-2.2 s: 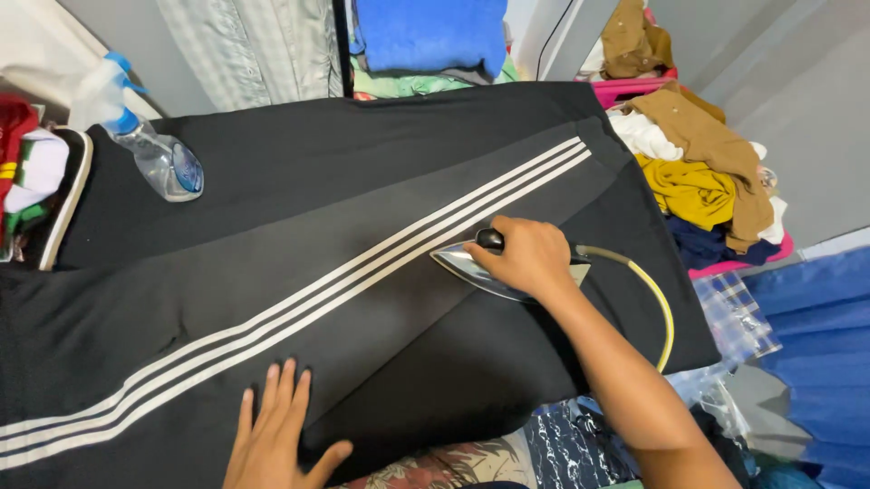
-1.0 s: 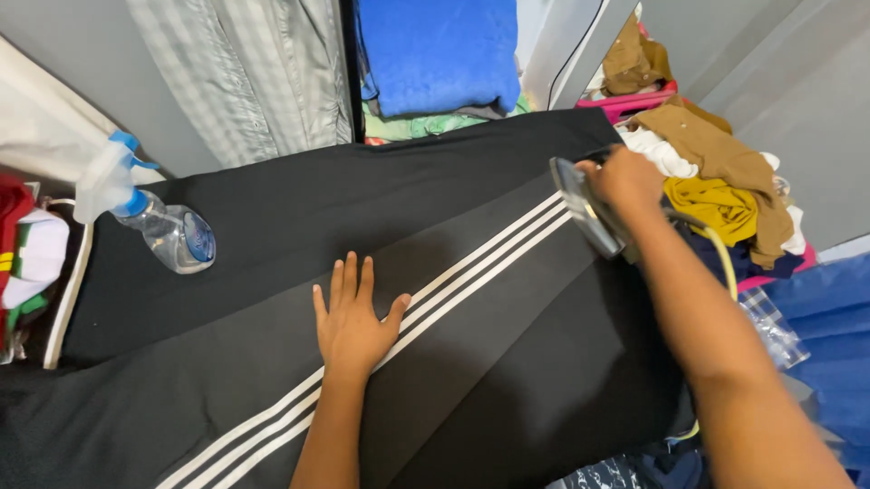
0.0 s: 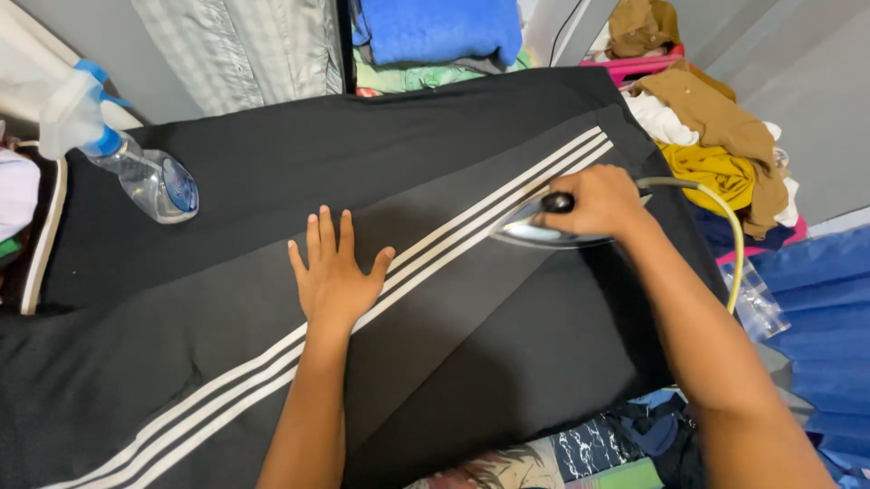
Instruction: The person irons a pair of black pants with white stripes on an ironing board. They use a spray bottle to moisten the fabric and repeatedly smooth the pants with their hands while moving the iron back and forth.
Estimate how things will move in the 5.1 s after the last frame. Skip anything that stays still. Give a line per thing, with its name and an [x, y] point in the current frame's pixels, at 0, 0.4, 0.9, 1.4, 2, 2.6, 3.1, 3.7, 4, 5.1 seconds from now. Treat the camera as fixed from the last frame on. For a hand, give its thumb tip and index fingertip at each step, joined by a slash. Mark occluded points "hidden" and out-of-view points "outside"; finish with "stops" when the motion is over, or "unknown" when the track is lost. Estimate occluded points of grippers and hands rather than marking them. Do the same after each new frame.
clothes iron with yellow cord: [564, 221] [493, 285] [543, 235] [475, 297] [494, 290] [487, 314] [559, 231] [601, 177] [562, 234] [429, 343]
left hand: [393, 249]/[346, 218] [381, 265]/[337, 228] [376, 426]/[346, 368] [372, 425]/[344, 368] [370, 427]/[339, 369] [372, 430]/[341, 367] [371, 442]/[341, 376] [347, 463]/[321, 409] [308, 441]/[316, 413] outside/[285, 444]
right hand: [537, 220]/[556, 206] [464, 304]/[483, 283] [511, 243]/[535, 227] [444, 318]/[469, 294] [501, 276]/[482, 269] [443, 330]/[474, 307] [528, 221]/[558, 222] [579, 163]/[607, 170] [530, 256]/[557, 249] [378, 368]/[405, 356]

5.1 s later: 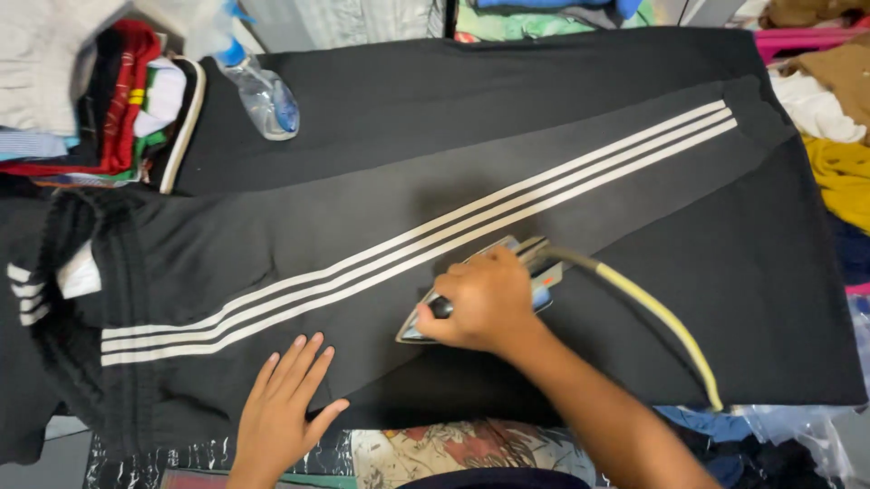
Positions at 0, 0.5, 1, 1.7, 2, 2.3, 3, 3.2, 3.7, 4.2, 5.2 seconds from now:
clothes iron with yellow cord: [476, 296] [446, 305] [469, 232] [488, 231] [468, 234] [442, 237] [436, 246] [480, 216] [541, 191] [579, 178] [671, 158]
left hand: [344, 402]/[331, 351] [336, 403]/[304, 357] [363, 310]/[336, 263] [360, 324]/[326, 272] [305, 311]/[286, 279] [293, 327]/[267, 289] [291, 336]/[266, 286] [297, 337]/[272, 288] [464, 247]/[441, 193] [462, 249]/[438, 198] [537, 206]/[508, 153]
right hand: [424, 305]/[451, 302] [384, 297]/[411, 299] [420, 224]/[439, 216] [445, 227]/[469, 226] [422, 236]/[444, 231] [389, 237]/[409, 230] [378, 241]/[406, 235] [425, 196]/[456, 204] [493, 170]/[515, 167] [537, 153]/[561, 152] [645, 102]/[697, 111]

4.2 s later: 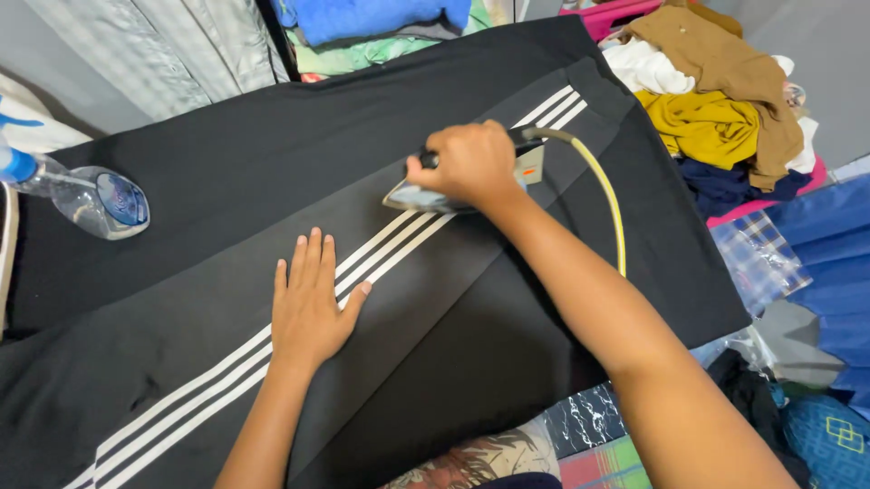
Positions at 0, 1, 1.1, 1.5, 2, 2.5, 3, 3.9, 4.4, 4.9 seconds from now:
clothes iron with yellow cord: [462, 178] [543, 132] [556, 124] [589, 121] [603, 130] [592, 121] [587, 125] [589, 143] [575, 167] [553, 161]
left hand: [370, 284]/[331, 240] [431, 218]/[388, 173] [433, 217]/[389, 171] [436, 213]/[392, 168] [436, 214]/[391, 167] [433, 214]/[389, 168] [434, 215]/[388, 169] [432, 222]/[388, 175] [426, 221]/[383, 176] [363, 315]/[332, 265]
right hand: [414, 166]/[437, 158] [503, 86]/[551, 82] [521, 79]/[569, 74] [561, 71]/[606, 72] [582, 75]/[629, 87] [574, 64]/[618, 69] [563, 73]/[603, 74] [570, 94]/[603, 97] [534, 153]/[566, 146] [516, 149]/[544, 142]

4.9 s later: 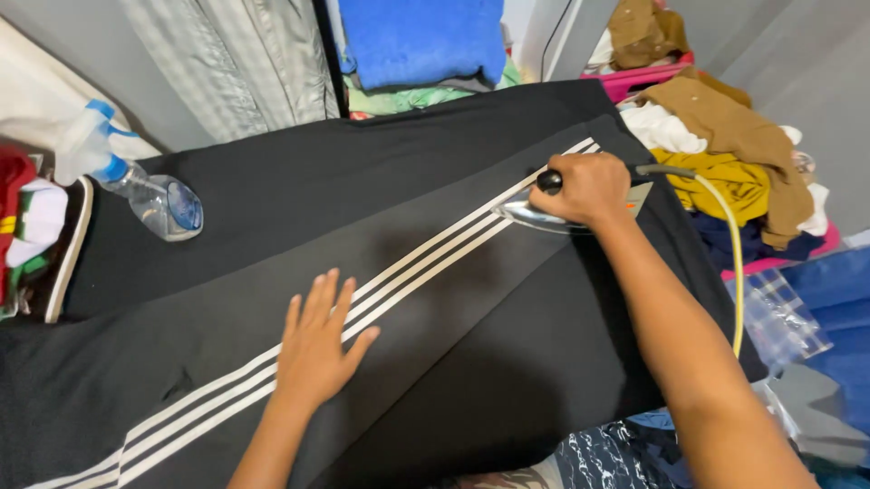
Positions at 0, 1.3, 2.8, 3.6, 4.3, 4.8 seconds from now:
clothes iron with yellow cord: [568, 202] [475, 229] [369, 236] [319, 257] [287, 269] [382, 235]
left hand: [376, 332]/[351, 282] [283, 392]/[229, 347] [181, 307]/[163, 284] [196, 346]/[145, 310] [223, 356]/[155, 300] [221, 340]/[150, 291]
right hand: [534, 188]/[560, 184] [434, 234]/[461, 223] [322, 235]/[346, 223] [267, 264]/[296, 250] [209, 276]/[233, 253] [317, 240]/[345, 211]

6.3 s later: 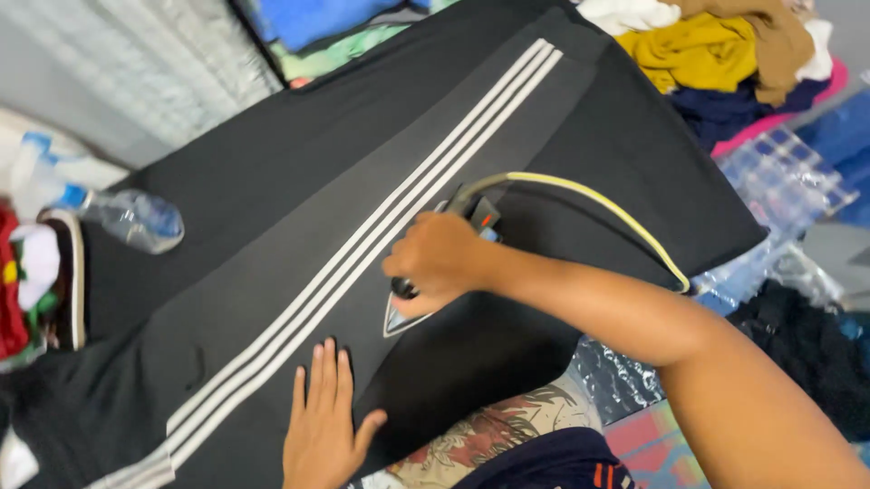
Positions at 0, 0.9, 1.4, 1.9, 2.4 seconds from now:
clothes iron with yellow cord: [435, 268] [446, 223] [575, 137] [733, 96] [750, 114]
left hand: [384, 410]/[347, 352] [374, 420]/[354, 355] [340, 419]/[313, 379] [353, 415]/[327, 374] [355, 413]/[332, 377]
right hand: [399, 296]/[411, 271] [403, 238]/[421, 215] [534, 116]/[562, 103] [827, 73]/[797, 98] [783, 118]/[798, 123]

